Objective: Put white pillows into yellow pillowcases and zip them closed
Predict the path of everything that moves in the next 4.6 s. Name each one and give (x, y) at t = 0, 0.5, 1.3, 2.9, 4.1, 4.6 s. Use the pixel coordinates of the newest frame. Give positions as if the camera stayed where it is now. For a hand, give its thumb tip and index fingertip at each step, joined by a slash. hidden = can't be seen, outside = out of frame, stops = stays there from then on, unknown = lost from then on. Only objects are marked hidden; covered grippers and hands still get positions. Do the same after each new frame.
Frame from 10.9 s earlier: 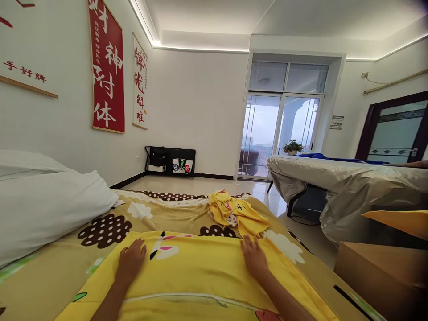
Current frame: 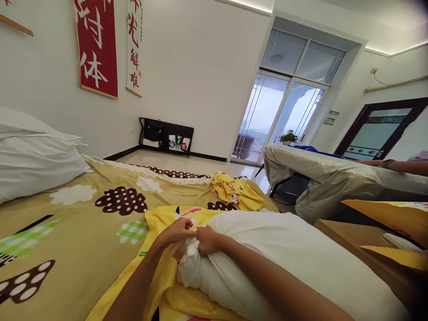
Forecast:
yellow rabbit-print pillowcase: (157, 259) (150, 252) (151, 253) (164, 257) (174, 257) (169, 284)
white pillow: (288, 263) (279, 248) (288, 248) (318, 252) (307, 262) (304, 262)
left hand: (193, 235)/(193, 233) (187, 229)/(190, 227) (188, 227)/(189, 224) (191, 276)/(197, 264) (214, 289)/(206, 299) (259, 305)/(251, 303)
right hand: (203, 256)/(196, 246) (209, 273)/(197, 241) (210, 265)/(203, 236) (217, 240)/(200, 234) (278, 284)/(257, 260) (238, 290)/(240, 293)

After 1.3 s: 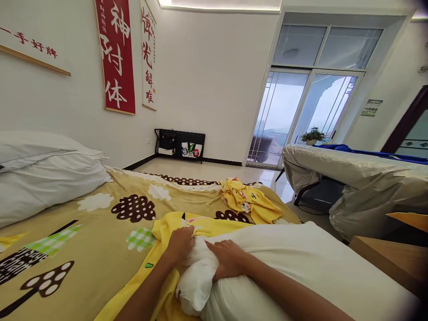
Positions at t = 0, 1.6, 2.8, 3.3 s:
yellow rabbit-print pillowcase: (154, 263) (164, 268) (171, 270) (162, 299)
white pillow: (294, 272) (322, 283) (316, 293) (314, 293)
left hand: (191, 237)/(193, 234) (190, 292)/(198, 279) (211, 311)/outside outside
right hand: (211, 281)/(206, 248) (216, 255)/(199, 246) (290, 317)/(261, 283) (241, 316)/(243, 320)

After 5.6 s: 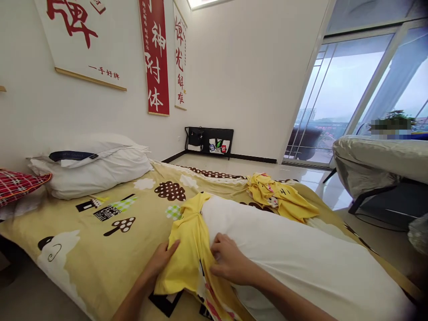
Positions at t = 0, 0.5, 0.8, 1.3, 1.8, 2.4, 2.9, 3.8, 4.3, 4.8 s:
yellow rabbit-print pillowcase: (191, 254) (193, 259) (195, 261) (189, 260) (193, 246) (198, 209) (196, 210) (197, 209) (202, 216) (202, 215)
white pillow: (294, 263) (294, 263) (294, 263) (290, 257) (301, 254) (295, 236) (301, 240) (306, 243) (321, 255) (307, 253)
left hand: (178, 239)/(181, 244) (181, 231)/(181, 226) (176, 236)/(174, 246) (169, 241)/(164, 251) (185, 232)/(182, 242) (217, 215)/(222, 209) (208, 217)/(212, 211) (220, 200)/(222, 200) (237, 215)/(241, 215) (247, 227)/(249, 227)

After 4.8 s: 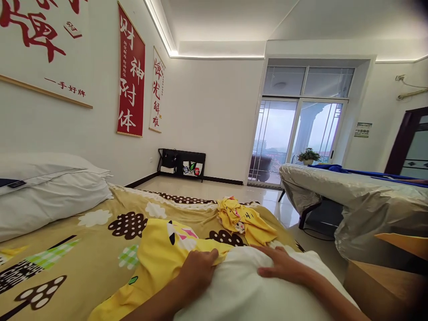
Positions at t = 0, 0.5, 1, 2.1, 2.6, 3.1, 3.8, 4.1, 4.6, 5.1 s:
yellow rabbit-print pillowcase: (164, 259) (180, 237) (197, 234) (212, 254) (218, 247) (207, 263) (199, 248) (194, 249) (205, 249) (202, 262)
white pillow: (267, 290) (305, 278) (320, 293) (303, 276) (304, 277) (304, 276) (282, 265) (279, 258) (277, 264) (285, 297)
left hand: (213, 266)/(215, 266) (243, 220)/(244, 220) (234, 264)/(236, 264) (150, 208)/(145, 224) (156, 217)/(153, 233) (126, 234)/(134, 254) (156, 221)/(158, 227) (156, 211)/(153, 220) (165, 257)/(172, 230) (137, 245)/(142, 246)
right hand: (257, 271)/(248, 252) (274, 248)/(261, 246) (262, 238)/(262, 234) (241, 214)/(245, 226) (248, 217)/(250, 225) (255, 217)/(253, 223) (194, 237)/(191, 238) (209, 254)/(202, 265) (205, 267)/(201, 274) (226, 213)/(222, 194)

